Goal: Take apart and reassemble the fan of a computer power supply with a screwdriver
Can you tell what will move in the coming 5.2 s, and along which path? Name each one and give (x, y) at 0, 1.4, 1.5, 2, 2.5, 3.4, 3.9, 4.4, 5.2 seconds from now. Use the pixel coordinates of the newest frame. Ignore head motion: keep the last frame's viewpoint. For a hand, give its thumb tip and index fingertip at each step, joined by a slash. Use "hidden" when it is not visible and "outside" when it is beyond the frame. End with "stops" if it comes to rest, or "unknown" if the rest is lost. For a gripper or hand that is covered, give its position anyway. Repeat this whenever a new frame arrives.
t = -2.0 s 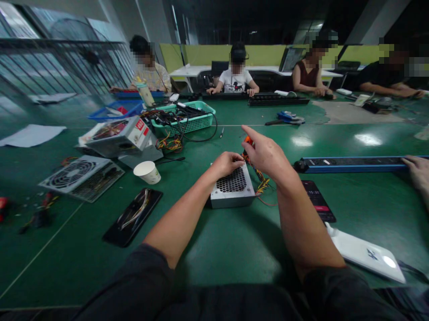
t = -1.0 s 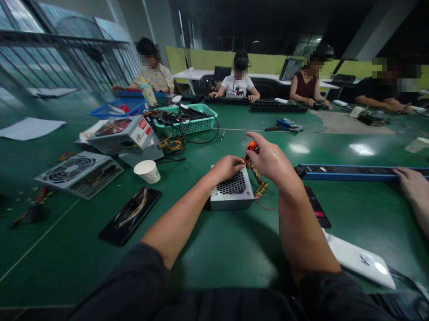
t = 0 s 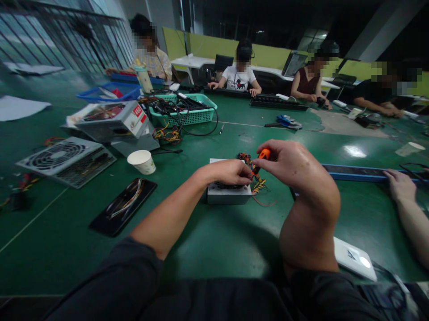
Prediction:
orange-handled screwdriver: (261, 160) (254, 164) (256, 162) (256, 158) (258, 169) (256, 174) (255, 174) (255, 170) (263, 170)
right hand: (255, 160)/(257, 157) (248, 167)/(246, 163) (251, 162)/(245, 151) (255, 157)/(247, 144) (255, 173)/(243, 162) (253, 175)/(243, 165) (252, 173)/(245, 161) (252, 171)/(246, 156) (249, 169)/(259, 160)

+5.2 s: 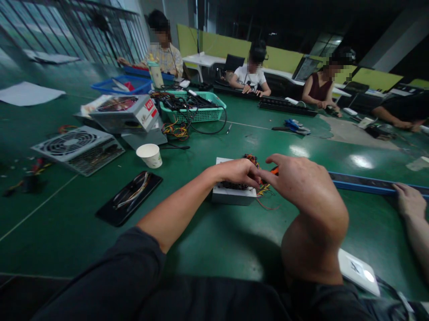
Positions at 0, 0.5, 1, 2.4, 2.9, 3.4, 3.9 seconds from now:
grey power supply with honeycomb fan grille: (235, 185) (235, 185) (235, 186) (235, 186) (242, 181) (236, 181) (238, 182)
orange-handled screwdriver: (272, 173) (274, 173) (271, 172) (271, 173) (269, 174) (268, 171) (262, 163)
left hand: (260, 190)/(258, 188) (259, 191)/(258, 189) (259, 189)/(256, 191) (256, 189)/(255, 190) (247, 146)/(249, 142) (224, 164)/(217, 160) (220, 185)/(220, 173)
right hand: (259, 171)/(268, 163) (261, 170)/(275, 176) (262, 171)/(270, 171) (268, 174)/(270, 170) (268, 175)/(269, 170) (267, 173)/(270, 169) (256, 167)/(256, 158)

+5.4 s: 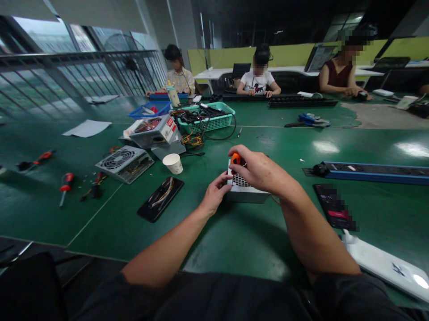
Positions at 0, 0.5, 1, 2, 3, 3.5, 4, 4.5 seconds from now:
right hand: (232, 167)/(228, 155) (235, 169)/(229, 159) (234, 167)/(229, 159) (226, 168)/(225, 158) (225, 166)/(217, 157) (227, 164)/(227, 160) (222, 167)/(225, 163) (222, 165)/(227, 161)

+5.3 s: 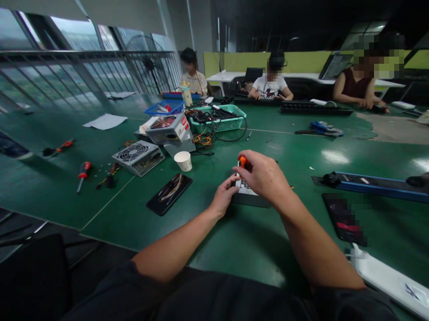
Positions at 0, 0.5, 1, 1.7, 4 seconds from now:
grey power supply with honeycomb fan grille: (251, 187) (255, 183) (256, 183) (258, 174) (118, 143)
orange-handled screwdriver: (243, 164) (298, 139) (286, 192) (294, 192) (266, 216)
left hand: (239, 189)/(242, 179) (241, 185)/(239, 177) (244, 185)/(245, 180) (239, 182)/(236, 167) (69, 141)/(92, 143)
right hand: (236, 169)/(237, 162) (294, 131)/(291, 130) (273, 177)/(282, 191) (278, 177)/(274, 172) (256, 222)/(243, 211)

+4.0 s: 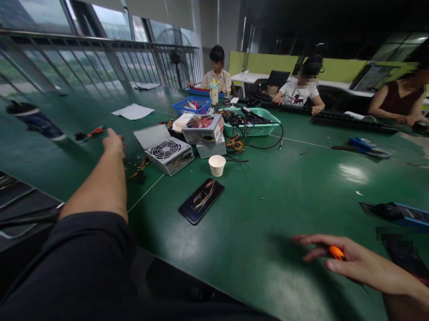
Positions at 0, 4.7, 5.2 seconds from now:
orange-handled screwdriver: (343, 259) (299, 222) (306, 225)
left hand: (110, 131)/(129, 136) (141, 168)/(128, 176) unknown
right hand: (327, 263)/(301, 242) (268, 202)/(267, 203) (275, 202)/(274, 204)

